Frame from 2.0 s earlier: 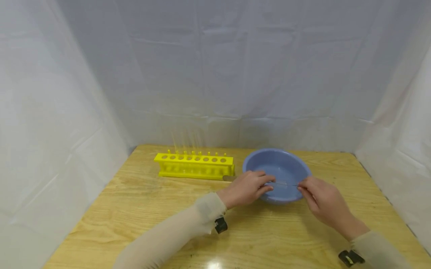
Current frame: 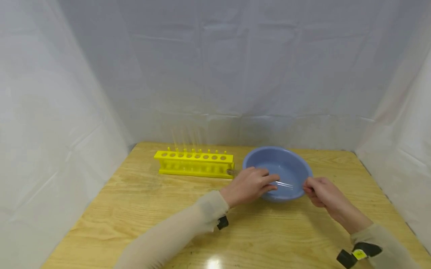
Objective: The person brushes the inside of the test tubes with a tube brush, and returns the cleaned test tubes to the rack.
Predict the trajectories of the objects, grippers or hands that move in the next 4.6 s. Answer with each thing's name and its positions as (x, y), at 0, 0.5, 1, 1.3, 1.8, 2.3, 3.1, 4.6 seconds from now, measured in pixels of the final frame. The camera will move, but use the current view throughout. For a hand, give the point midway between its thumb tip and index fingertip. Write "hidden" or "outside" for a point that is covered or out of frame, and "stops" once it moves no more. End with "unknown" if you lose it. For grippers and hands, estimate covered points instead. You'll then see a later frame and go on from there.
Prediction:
clear glass test tube: (260, 179) (263, 180) (263, 179) (249, 176) (241, 175) (240, 176) (254, 177) (250, 177)
wire-handled tube brush: (271, 182) (274, 182) (284, 181) (290, 180) (301, 178) (298, 175) (263, 178) (273, 178)
left hand: (271, 184) (272, 184) (268, 182) (256, 178) (251, 176) (251, 176) (265, 179) (257, 178)

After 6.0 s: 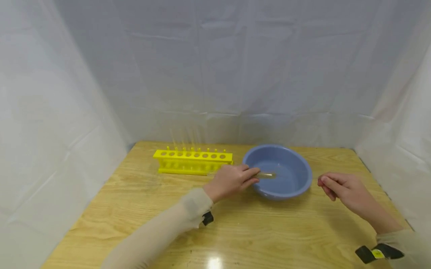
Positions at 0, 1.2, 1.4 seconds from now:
clear glass test tube: (241, 174) (252, 177) (244, 174)
wire-handled tube brush: (283, 176) (263, 179) hidden
left hand: (253, 175) (262, 179) (253, 176)
right hand: (310, 179) (294, 182) unknown

